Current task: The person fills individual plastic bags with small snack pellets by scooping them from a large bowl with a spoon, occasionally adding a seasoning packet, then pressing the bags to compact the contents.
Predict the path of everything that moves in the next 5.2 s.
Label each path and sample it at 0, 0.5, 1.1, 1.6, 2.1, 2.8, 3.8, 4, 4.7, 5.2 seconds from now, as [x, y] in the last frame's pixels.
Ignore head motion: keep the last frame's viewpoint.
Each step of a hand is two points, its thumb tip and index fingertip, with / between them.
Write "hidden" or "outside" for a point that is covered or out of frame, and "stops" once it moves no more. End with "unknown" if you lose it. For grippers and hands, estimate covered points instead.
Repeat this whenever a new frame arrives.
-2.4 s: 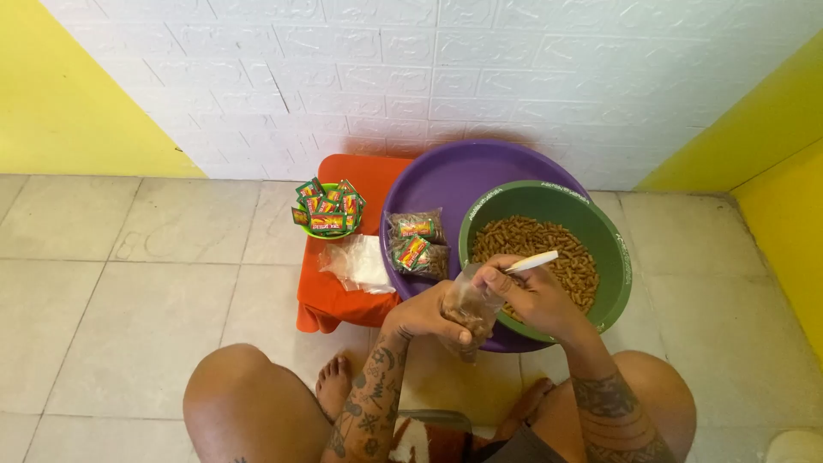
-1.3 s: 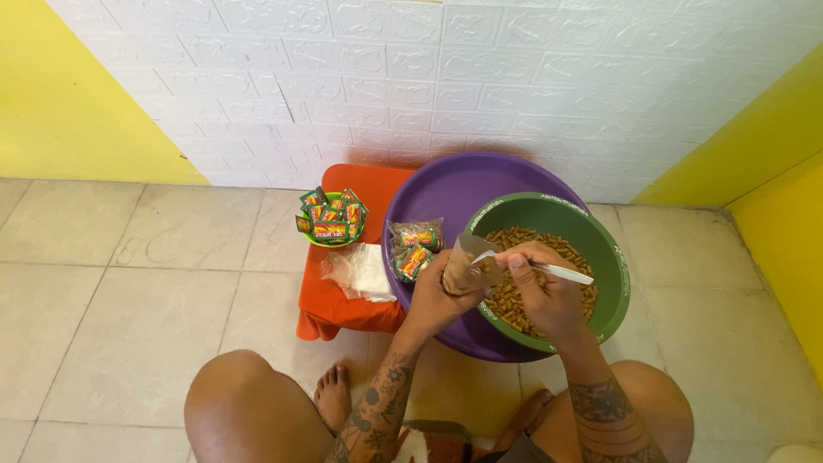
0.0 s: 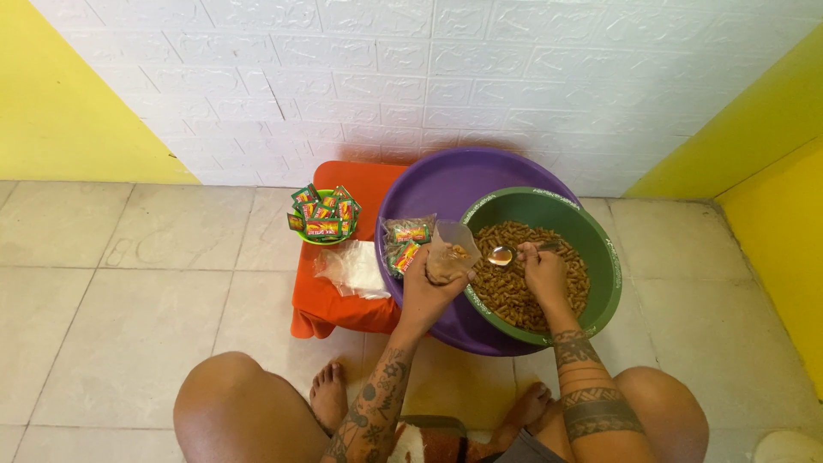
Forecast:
clear plastic bag of snack pellets: [450, 255] [449, 253] [464, 258] [446, 251] [444, 251] [461, 268] [462, 270] [467, 276] [471, 289] [460, 269]
metal spoon: [522, 252] [545, 248] [571, 234] [525, 257] [550, 251] [494, 255] [503, 263] [505, 272] [506, 281] [506, 265]
left hand: [473, 276]/[452, 247] [473, 274]/[453, 248] [474, 276]/[454, 253] [463, 273]/[442, 246] [463, 273]/[441, 249] [480, 281]/[456, 257] [479, 303]/[468, 265] [487, 304]/[479, 268] [485, 317]/[485, 287] [480, 290]/[468, 261]
right hand: [533, 243]/[521, 252] [557, 240]/[538, 244] [587, 226]/[561, 233] [530, 252]/[516, 257] [563, 243]/[541, 253] [481, 249]/[472, 256] [501, 261]/[483, 262] [503, 266]/[486, 268] [501, 275]/[486, 276] [509, 263]/[491, 257]

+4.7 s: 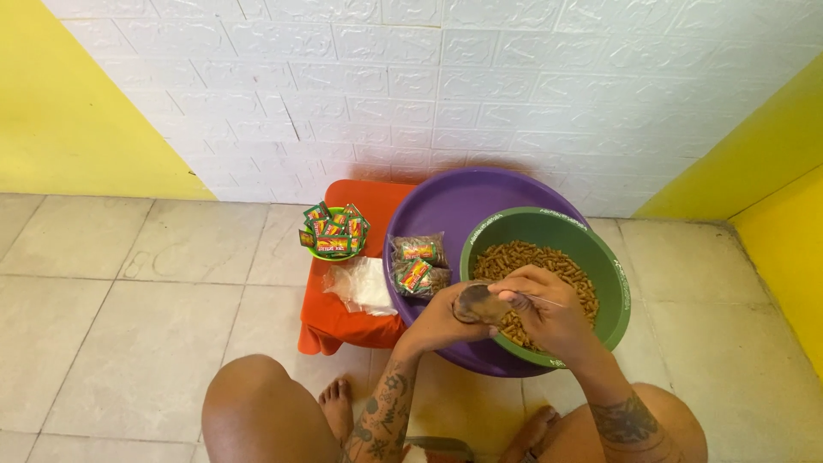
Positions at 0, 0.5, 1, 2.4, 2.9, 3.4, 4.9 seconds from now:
clear plastic bag of snack pellets: [478, 304] [468, 284] [472, 286] [442, 273] [444, 278] [459, 290] [459, 287]
metal spoon: [512, 296] [512, 281] [514, 287] [537, 280] [559, 261] [541, 262] [522, 280]
left hand: [491, 332]/[492, 302] [487, 305]/[475, 277] [494, 310]/[482, 275] [469, 292]/[455, 267] [469, 301]/[452, 271] [466, 310]/[453, 280] [479, 306]/[463, 278]
right hand: [507, 290]/[492, 291] [514, 278]/[497, 272] [511, 282]/[494, 282] [540, 275]/[533, 279] [561, 256]/[547, 262] [546, 252]/[528, 260] [528, 278]/[509, 275]

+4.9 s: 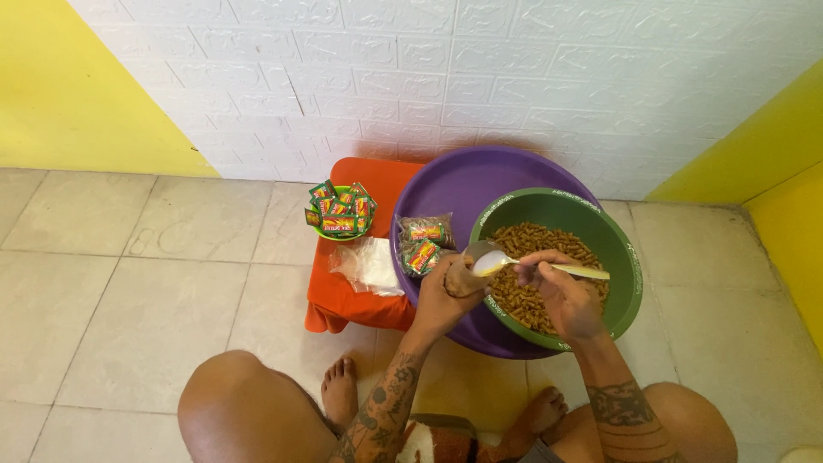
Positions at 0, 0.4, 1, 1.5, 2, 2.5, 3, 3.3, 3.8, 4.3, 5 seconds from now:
clear plastic bag of snack pellets: [469, 271] [474, 273] [469, 274] [468, 270] [461, 261] [455, 260] [463, 269] [467, 274] [466, 271] [469, 274] [446, 261]
metal spoon: [535, 265] [533, 263] [516, 277] [515, 275] [550, 260] [564, 260] [564, 242] [522, 257] [526, 265] [520, 272] [539, 266]
left hand: [490, 291]/[473, 262] [490, 287]/[473, 260] [490, 294]/[476, 264] [489, 289]/[472, 262] [486, 281]/[469, 256] [479, 282]/[457, 254] [472, 290]/[452, 259] [487, 293]/[472, 264] [489, 290]/[468, 262] [491, 294]/[472, 261] [475, 278]/[455, 253]
right hand: [542, 263]/[521, 259] [543, 256]/[517, 259] [505, 274]/[489, 273] [508, 269]/[489, 266] [554, 249]/[544, 254] [569, 253]/[550, 259] [575, 231]/[547, 241] [527, 248]/[507, 247] [522, 261]/[504, 260] [507, 268]/[491, 271] [543, 262]/[531, 263]

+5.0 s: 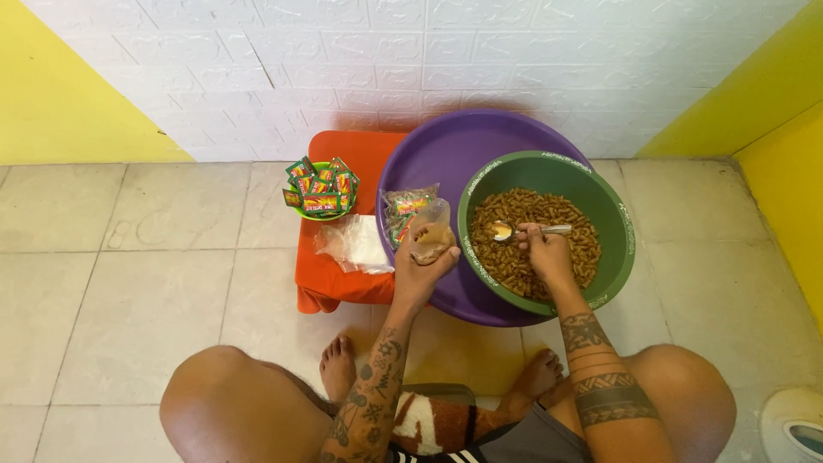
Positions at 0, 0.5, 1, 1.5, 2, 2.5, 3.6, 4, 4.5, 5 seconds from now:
clear plastic bag of snack pellets: [431, 234] [433, 240] [452, 251] [452, 245] [474, 244] [473, 243] [447, 232] [446, 232] [455, 239] [462, 242]
metal spoon: [529, 231] [552, 220] [534, 225] [506, 247] [539, 235] [539, 233] [548, 222] [528, 230] [557, 219] [522, 224]
left hand: [462, 251]/[440, 225] [463, 256]/[441, 232] [478, 269]/[451, 240] [488, 268]/[462, 239] [494, 264]/[475, 232] [494, 262]/[474, 233] [473, 250]/[449, 225] [476, 248]/[450, 223] [475, 258]/[451, 230] [485, 262]/[461, 234]
right hand: [532, 227]/[520, 229] [562, 214]/[538, 219] [539, 214]/[514, 226] [494, 243]/[477, 243] [533, 231]/[511, 233] [531, 230]/[511, 234] [560, 212]/[541, 216] [534, 228]/[523, 230] [560, 213]/[541, 217] [527, 218]/[507, 215]

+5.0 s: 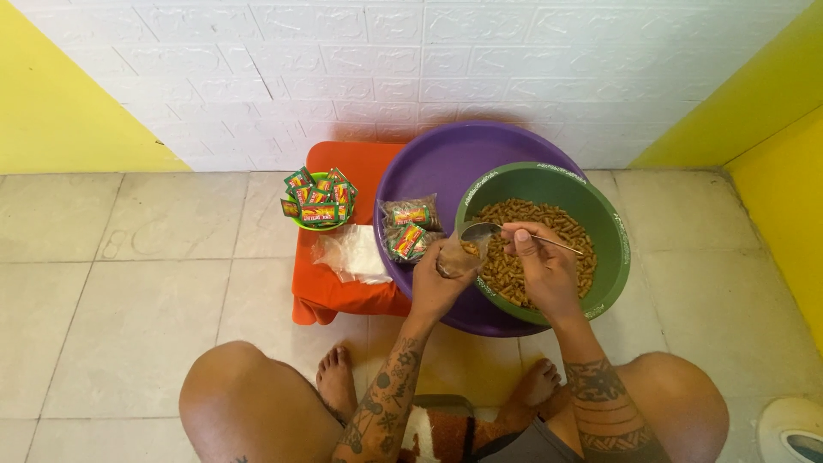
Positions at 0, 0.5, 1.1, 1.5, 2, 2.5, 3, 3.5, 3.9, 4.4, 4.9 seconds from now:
clear plastic bag of snack pellets: [460, 252] [456, 253] [462, 259] [450, 252] [435, 239] [448, 251] [441, 247] [438, 247] [437, 263] [443, 270] [438, 270]
metal spoon: [519, 234] [521, 249] [513, 253] [556, 228] [526, 245] [550, 227] [533, 220] [532, 242] [541, 240] [519, 244] [485, 272]
left hand: [483, 271]/[459, 244] [479, 270]/[458, 243] [486, 271]/[469, 242] [480, 267]/[456, 242] [465, 252]/[442, 215] [465, 269]/[443, 243] [466, 262]/[443, 240] [462, 265]/[440, 244] [460, 281]/[438, 259] [464, 291]/[442, 265] [465, 287]/[443, 261]
right hand: [525, 229]/[505, 226] [511, 242]/[492, 243] [506, 246]/[486, 247] [572, 222]/[544, 219] [533, 239]/[515, 244] [563, 219]/[537, 224] [546, 219]/[525, 215] [538, 238]/[521, 242] [550, 237]/[530, 240] [529, 232]/[505, 243] [491, 259]/[475, 257]

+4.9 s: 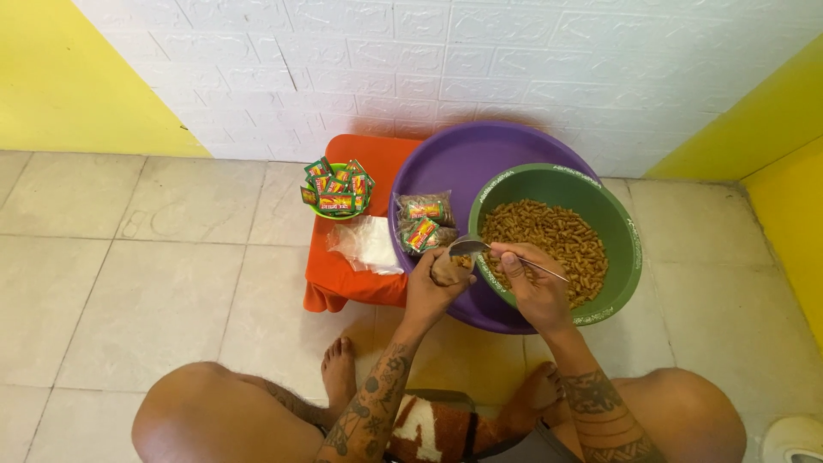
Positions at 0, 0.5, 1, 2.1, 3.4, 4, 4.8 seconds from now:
clear plastic bag of snack pellets: [453, 264] [463, 260] [470, 260] [405, 227] [416, 197] [461, 222] [457, 227]
metal spoon: [507, 256] [518, 261] [512, 258] [490, 277] stops
green and red seasoning packet: hidden hidden hidden hidden [460, 183] [501, 201] [466, 233]
left hand: [479, 281]/[457, 255] [488, 282]/[468, 249] [495, 278]/[477, 253] [434, 237]/[410, 219] [453, 228]/[428, 202] [482, 254]/[469, 220] [477, 261]/[466, 226]
right hand: [508, 251]/[492, 249] [509, 256]/[494, 255] [492, 259]/[481, 259] [505, 274]/[494, 263] [453, 189]/[457, 182] [498, 203]/[487, 202] [472, 221]/[474, 235]

